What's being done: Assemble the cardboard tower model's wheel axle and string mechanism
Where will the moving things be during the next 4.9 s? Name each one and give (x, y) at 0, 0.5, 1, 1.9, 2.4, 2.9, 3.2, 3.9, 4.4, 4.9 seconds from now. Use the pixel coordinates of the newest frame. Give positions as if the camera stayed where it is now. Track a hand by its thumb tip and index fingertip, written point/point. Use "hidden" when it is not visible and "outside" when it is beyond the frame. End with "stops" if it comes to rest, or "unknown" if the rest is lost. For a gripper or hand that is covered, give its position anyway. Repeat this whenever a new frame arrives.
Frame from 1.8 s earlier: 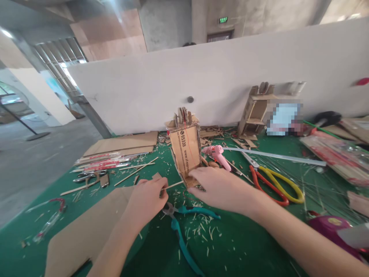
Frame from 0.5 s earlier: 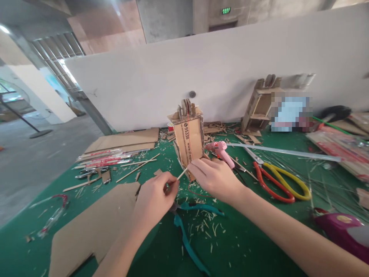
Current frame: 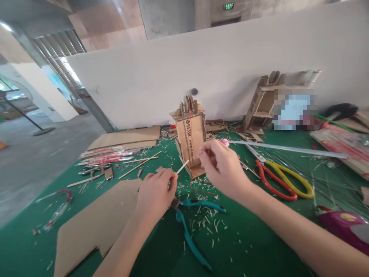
cardboard tower model printed 95338: (191, 137) (191, 137) (191, 137) (192, 137) (195, 134) (192, 136) (189, 138) (185, 142) (184, 141) (188, 141)
wooden axle stick with cardboard crank: (179, 171) (183, 172) (180, 169) (180, 178) (182, 177) (181, 177) (181, 178) (180, 178) (179, 177) (183, 178)
thin red string: (199, 156) (194, 160) (198, 155) hidden hidden hidden hidden hidden hidden (191, 156)
right hand: (202, 154)/(200, 158) (195, 165)/(196, 166) (198, 150)/(201, 159) (191, 174)/(190, 174) (194, 170)/(192, 174) (193, 173)/(189, 173) (190, 176)/(187, 174) (192, 182)/(194, 177) (197, 178)/(199, 176) (203, 179)/(199, 181)

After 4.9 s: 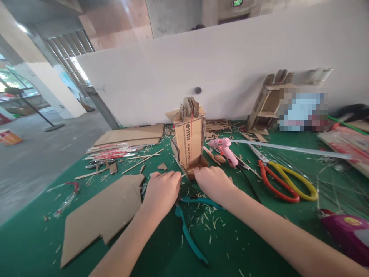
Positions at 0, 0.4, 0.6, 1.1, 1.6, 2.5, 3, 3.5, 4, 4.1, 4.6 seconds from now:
thin red string: (192, 154) (189, 154) (191, 154) (191, 151) (193, 157) (192, 157) (189, 159) (191, 158) (195, 163) (191, 163) (194, 159)
right hand: (203, 178)/(199, 179) (196, 173)/(195, 173) (199, 166)/(194, 167) (198, 163)/(196, 165) (194, 170)/(198, 171) (194, 166)/(195, 169) (193, 178)/(194, 179) (194, 166)/(194, 169) (196, 177)/(197, 178) (194, 179)/(195, 180) (196, 169)/(197, 172)

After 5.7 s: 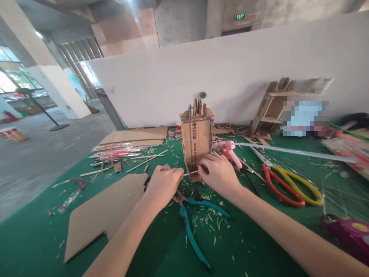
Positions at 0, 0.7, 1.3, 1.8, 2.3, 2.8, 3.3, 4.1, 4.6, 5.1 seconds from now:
wooden axle stick with cardboard crank: (186, 175) (186, 174) (186, 175) (176, 177) stops
round cardboard disc: (224, 161) (224, 161) (224, 161) (224, 161) (224, 161) (224, 161) (227, 160) (206, 196) (205, 200) (203, 195)
thin metal poking tool: hidden hidden hidden hidden hidden hidden hidden (251, 167) (238, 168) (214, 187)
thin red string: (198, 160) (202, 160) (210, 175) (218, 182) (224, 189) stops
left hand: (181, 175)/(180, 180) (180, 174)/(180, 180) (182, 176)/(179, 179) (141, 148)/(149, 151) (154, 162)/(157, 160) (174, 162)/(181, 162) (189, 175)/(196, 168) (207, 199)/(211, 184) (205, 200)/(204, 187) (204, 198)/(203, 192)
right hand: (202, 165)/(202, 169) (205, 162)/(206, 168) (227, 199)/(234, 207) (225, 184)/(242, 192) (237, 193)/(247, 197) (231, 167)/(228, 165) (232, 164)/(228, 168) (236, 184)/(234, 183) (243, 172)/(239, 172) (223, 150)/(225, 170)

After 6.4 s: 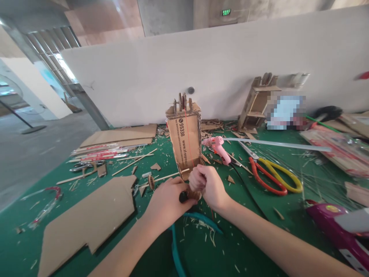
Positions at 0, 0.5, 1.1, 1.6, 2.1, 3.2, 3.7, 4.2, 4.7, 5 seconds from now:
round cardboard disc: (193, 194) (193, 195) (189, 187) (186, 180) (186, 178) (186, 178) (189, 177) (192, 179) stops
thin metal poking tool: (196, 189) hidden hidden (194, 187) (197, 185) (195, 184) (197, 183) (200, 183) (194, 187) (196, 188)
left hand: (195, 201)/(190, 198) (195, 201)/(191, 199) (190, 196)/(188, 191) (185, 182)/(186, 182) (185, 184)/(187, 180) (186, 185)/(188, 180) (187, 186)/(190, 178) (189, 187)/(192, 177) (187, 187)/(191, 171) (185, 189)/(191, 172)
right hand: (195, 166)/(206, 183) (193, 167)/(203, 182) (188, 183)/(192, 196) (217, 201)/(204, 194) (206, 188)/(203, 198) (214, 196)/(204, 198) (206, 189)/(206, 199) (206, 184)/(203, 194) (210, 200)/(200, 196) (203, 189)/(198, 200)

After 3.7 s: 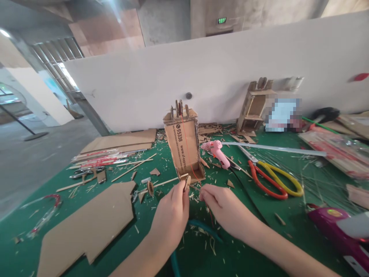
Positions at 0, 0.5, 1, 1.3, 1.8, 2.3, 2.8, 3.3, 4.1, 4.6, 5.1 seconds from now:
wooden axle stick with cardboard crank: (164, 182) (164, 182) (164, 182) (164, 182) (164, 182) (164, 182) (164, 182) (164, 182) (178, 182) stops
round cardboard disc: (188, 182) (190, 184) (188, 186) (189, 186) (185, 182) (180, 178) (175, 175) (193, 182) (193, 175) (192, 175) (190, 176)
thin metal poking tool: (196, 188) (198, 188) (192, 193) (194, 194) (189, 188) (206, 180) (222, 172) (235, 166) stops
left hand: (186, 191)/(189, 183) (188, 192)/(190, 183) (185, 193)/(189, 176) (184, 194)/(190, 177) (181, 191)/(187, 174) (177, 186)/(183, 169) (178, 180)/(176, 163) (182, 192)/(180, 172) (169, 185)/(176, 188) (170, 187)/(176, 192) (170, 189)/(175, 196)
right hand: (205, 195)/(205, 205) (205, 189)/(201, 199) (209, 205)/(199, 202) (202, 194)/(196, 206) (214, 207)/(193, 193) unknown

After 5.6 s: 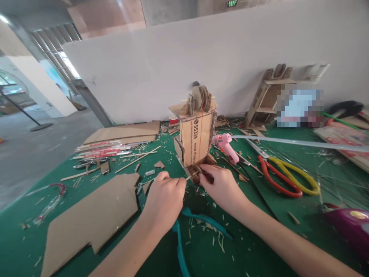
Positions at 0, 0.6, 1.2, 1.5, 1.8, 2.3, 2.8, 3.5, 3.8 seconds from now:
cardboard tower model printed 95338: (195, 136) (194, 139) (190, 137) (191, 138) (189, 138) (190, 138) (189, 139) (187, 140) (187, 141)
wooden axle stick with cardboard crank: (188, 178) (190, 181) (188, 178) (194, 174) (193, 175) (190, 175) (190, 175) (191, 178) (191, 178)
round cardboard disc: (196, 170) (189, 176) (190, 177) (189, 178) (187, 178) stops
thin red string: (197, 141) (197, 141) (197, 141) (197, 141) (220, 179) (208, 169) (210, 165) stops
left hand: (176, 184)/(183, 191) (178, 185)/(184, 192) (179, 182)/(182, 189) (179, 180)/(181, 186) (177, 180)/(180, 186) (175, 177)/(177, 186) (179, 181)/(177, 180) (178, 180)/(176, 189) (179, 181)/(176, 191)
right hand: (203, 174)/(198, 176) (199, 179)/(195, 185) (196, 170)/(192, 176) (212, 167)/(222, 177) (215, 161)/(226, 171) (212, 170)/(207, 164) (211, 174)/(205, 167) (211, 173)/(205, 175) (211, 173)/(206, 175)

